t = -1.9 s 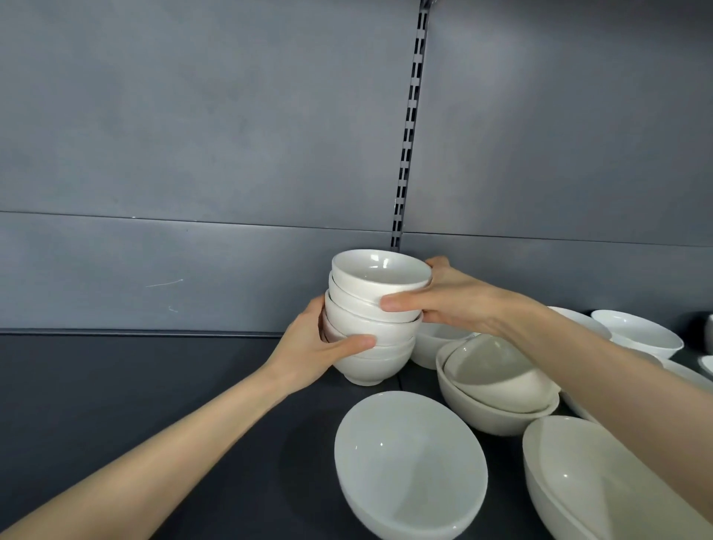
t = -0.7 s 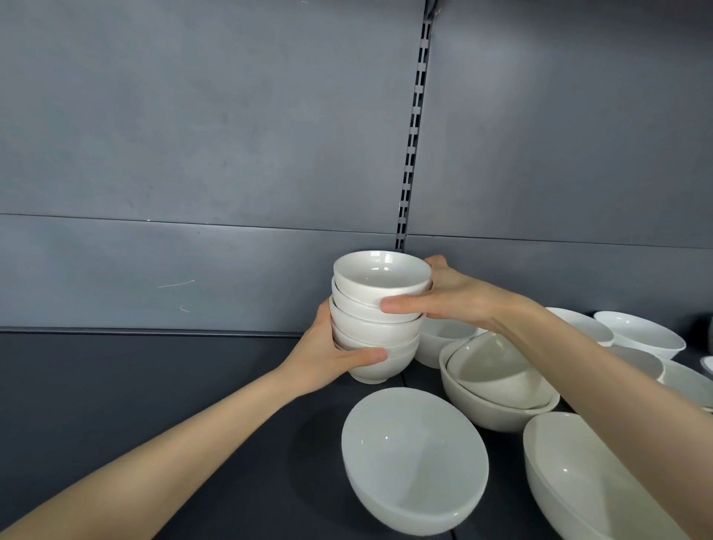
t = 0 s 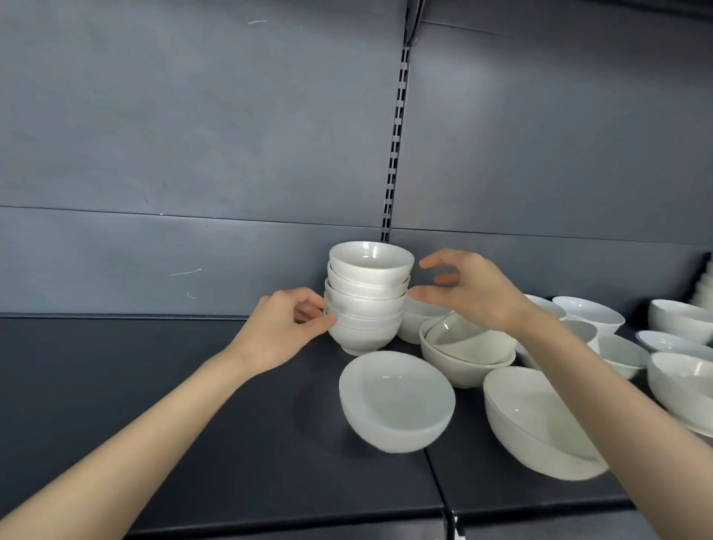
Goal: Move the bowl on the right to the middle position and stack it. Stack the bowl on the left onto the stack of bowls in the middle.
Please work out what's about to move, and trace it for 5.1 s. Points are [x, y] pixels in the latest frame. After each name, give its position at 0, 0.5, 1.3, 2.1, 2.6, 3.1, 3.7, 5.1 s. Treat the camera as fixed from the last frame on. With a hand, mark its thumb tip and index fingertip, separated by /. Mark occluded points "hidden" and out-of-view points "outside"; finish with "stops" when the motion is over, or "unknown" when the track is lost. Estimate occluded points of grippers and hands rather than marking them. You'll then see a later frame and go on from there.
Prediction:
large white bowl: [397, 401] [397, 401] [377, 333] [375, 234] [369, 248] [370, 250] [369, 249] [379, 248]
cream bowl: [543, 425] [543, 425] [543, 425] [543, 425] [543, 425] [543, 425] [543, 425] [519, 413]
left hand: [335, 317]/[330, 309] [364, 455]/[343, 380] [366, 377]/[339, 321] [365, 261]/[348, 222] [360, 285]/[345, 244] [358, 282]/[349, 241] [359, 280]/[345, 245] [534, 418]/[495, 393]
right hand: [409, 289]/[414, 262] [413, 433]/[416, 375] [405, 359]/[420, 351] [395, 244]/[404, 241] [389, 262]/[397, 258] [387, 260]/[398, 256] [387, 260]/[396, 256] [627, 433]/[585, 376]

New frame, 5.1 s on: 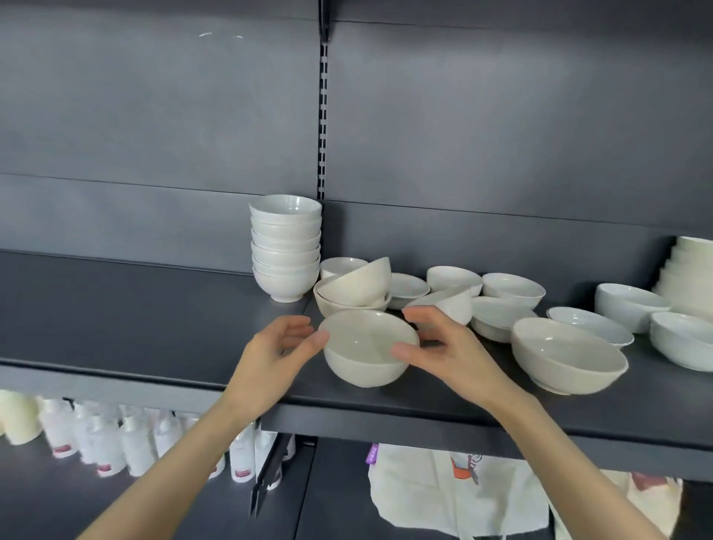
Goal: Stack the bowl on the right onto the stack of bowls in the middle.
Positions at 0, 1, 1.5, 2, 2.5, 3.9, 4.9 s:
cream bowl: [368, 347] [405, 248] [373, 255] [354, 274] [354, 282] [507, 256] [575, 300]
cream bowl: [356, 284] [357, 291] [349, 291] [348, 302] [344, 305] [501, 289] [581, 336]
cream bowl: [340, 306] [340, 306] [340, 306] [354, 323] [348, 324] [497, 315] [582, 358]
left hand: [325, 331]/[316, 316] [346, 291]/[355, 279] [349, 310]/[320, 262] [346, 327]/[328, 278] [343, 330]/[327, 282] [510, 334]/[466, 267] [596, 375]/[551, 310]
right hand: [389, 347]/[396, 312] [407, 264]/[426, 234] [365, 261]/[393, 241] [345, 283]/[372, 262] [344, 292]/[371, 267] [540, 293]/[542, 251] [622, 342]/[627, 292]

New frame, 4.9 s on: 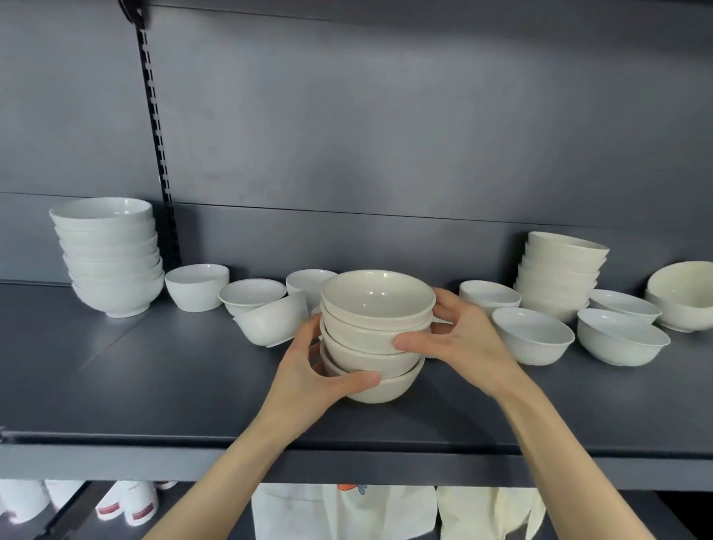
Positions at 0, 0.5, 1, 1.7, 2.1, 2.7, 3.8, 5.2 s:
cream bowl: [378, 301] [378, 312] [362, 309] [165, 289] [168, 281] [171, 278] [141, 274] [141, 274]
cream bowl: [373, 338] [373, 349] [358, 350] [161, 327] [163, 314] [168, 312] [142, 307] [142, 307]
cream bowl: [371, 362] [371, 370] [356, 373] [149, 347] [152, 331] [160, 328] [144, 325] [144, 325]
cream bowl: [379, 389] [380, 391] [366, 393] [151, 366] [154, 348] [152, 345] [152, 336] [152, 336]
small white bowl: [272, 320] [272, 320] [272, 320] [272, 320] [272, 320] [272, 320] [285, 296] [541, 295]
left hand: [376, 380]/[345, 312] [375, 384]/[347, 319] [360, 402]/[329, 327] [89, 373]/[96, 312] [86, 347]/[99, 296] [93, 346]/[77, 338] [273, 318]/[262, 278] [522, 347]/[500, 308]
right hand: [393, 344]/[403, 291] [389, 356]/[399, 301] [377, 364]/[389, 307] [127, 329]/[160, 283] [118, 310]/[146, 272] [128, 309]/[149, 270] [303, 306]/[307, 298] [565, 314]/[571, 305]

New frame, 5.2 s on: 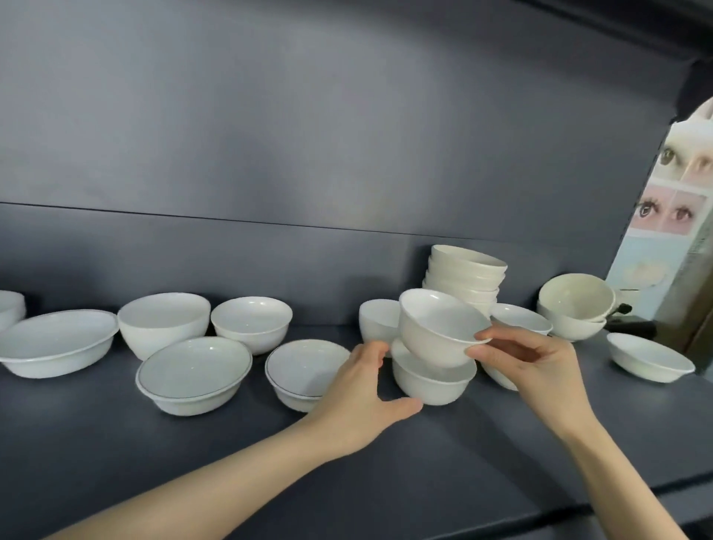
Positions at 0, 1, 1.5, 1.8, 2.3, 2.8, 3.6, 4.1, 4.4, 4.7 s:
small white bowl: [442, 326] [429, 363] [429, 363] [422, 362] [422, 347] [294, 277] [265, 283] [285, 287] [293, 288] [293, 292]
small white bowl: [431, 381] [426, 405] [421, 405] [425, 406] [423, 395] [293, 319] [261, 318] [280, 322] [288, 321] [289, 325]
left hand: [421, 395]/[398, 343] [448, 422]/[403, 358] [432, 420]/[400, 355] [429, 421]/[400, 371] [428, 420]/[404, 368] [293, 334]/[268, 287] [254, 324]/[226, 295] [274, 333]/[257, 300] [282, 333]/[271, 299] [280, 335]/[271, 305]
right hand: [467, 350]/[474, 340] [465, 390]/[471, 376] [471, 393]/[463, 366] [471, 401]/[457, 338] [474, 388]/[455, 347] [315, 310]/[322, 281] [278, 307]/[282, 287] [300, 310]/[302, 290] [307, 309]/[309, 290] [307, 312]/[309, 294]

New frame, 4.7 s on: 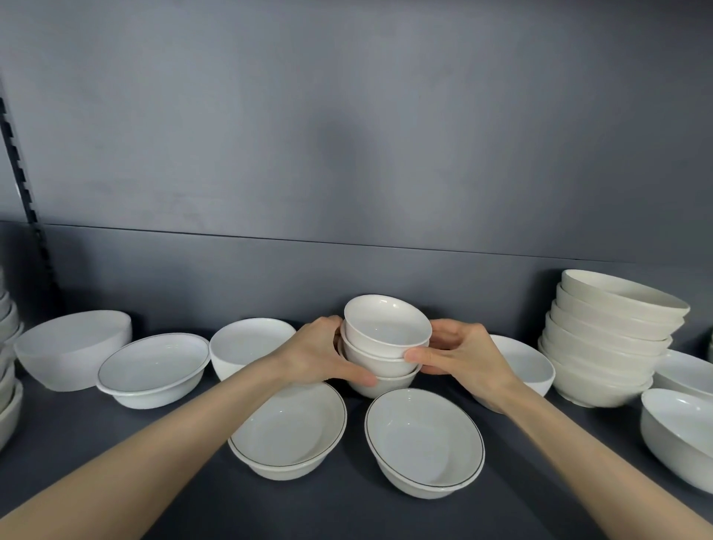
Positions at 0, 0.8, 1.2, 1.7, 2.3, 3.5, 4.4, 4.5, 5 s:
small white bowl: [680, 436] [680, 436] [680, 436] [680, 436] [680, 436] [661, 428] [641, 432] [658, 437] [657, 435]
small white bowl: [684, 373] [684, 373] [684, 373] [684, 373] [684, 373] [684, 373] [682, 380] [686, 386] outside
left hand: [376, 383]/[361, 339] [375, 384]/[361, 355] [367, 379]/[336, 363] [306, 334]/[300, 313] [513, 480]/[491, 390] outside outside/[691, 406] outside outside
right hand: [405, 354]/[406, 331] [400, 356]/[403, 332] [402, 354]/[408, 335] [413, 331]/[410, 311] [620, 439]/[610, 389] outside outside outside outside

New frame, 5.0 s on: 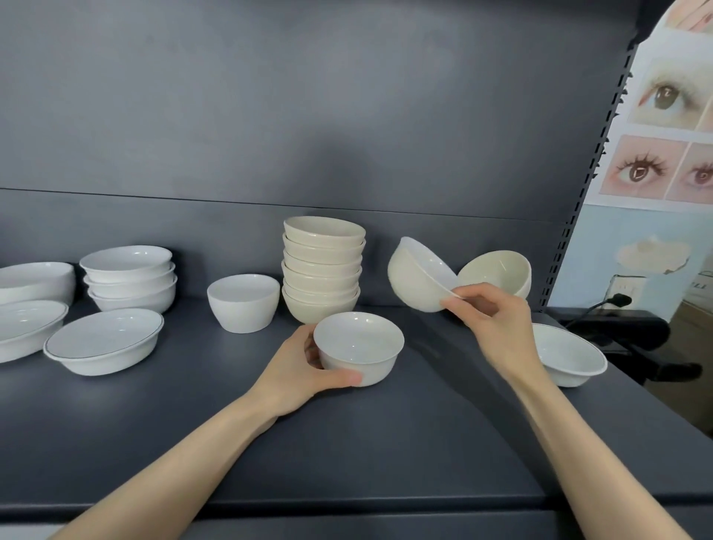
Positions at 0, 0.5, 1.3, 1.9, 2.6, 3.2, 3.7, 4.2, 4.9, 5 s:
small white bowl: [359, 346] [358, 368] [278, 325] [110, 259] [126, 259] [115, 261] [110, 260] [88, 257] stops
small white bowl: [424, 276] [358, 328] [271, 281] [92, 216] [117, 225] [107, 231] [105, 230] [90, 231] stops
left hand: [365, 383]/[340, 326] [359, 383]/[342, 330] [253, 339]/[251, 290] [65, 266]/[69, 228] [98, 260]/[103, 234] [91, 263]/[83, 237] [94, 265]/[89, 239] [33, 286]/[41, 264] outside outside
right hand: [445, 297]/[446, 298] [385, 349]/[384, 340] [286, 296]/[295, 264] [75, 227]/[103, 203] [110, 235]/[141, 215] [111, 243]/[142, 225] [108, 242]/[139, 225] [82, 280]/[132, 247] [31, 363]/[116, 305] [39, 359]/[120, 305]

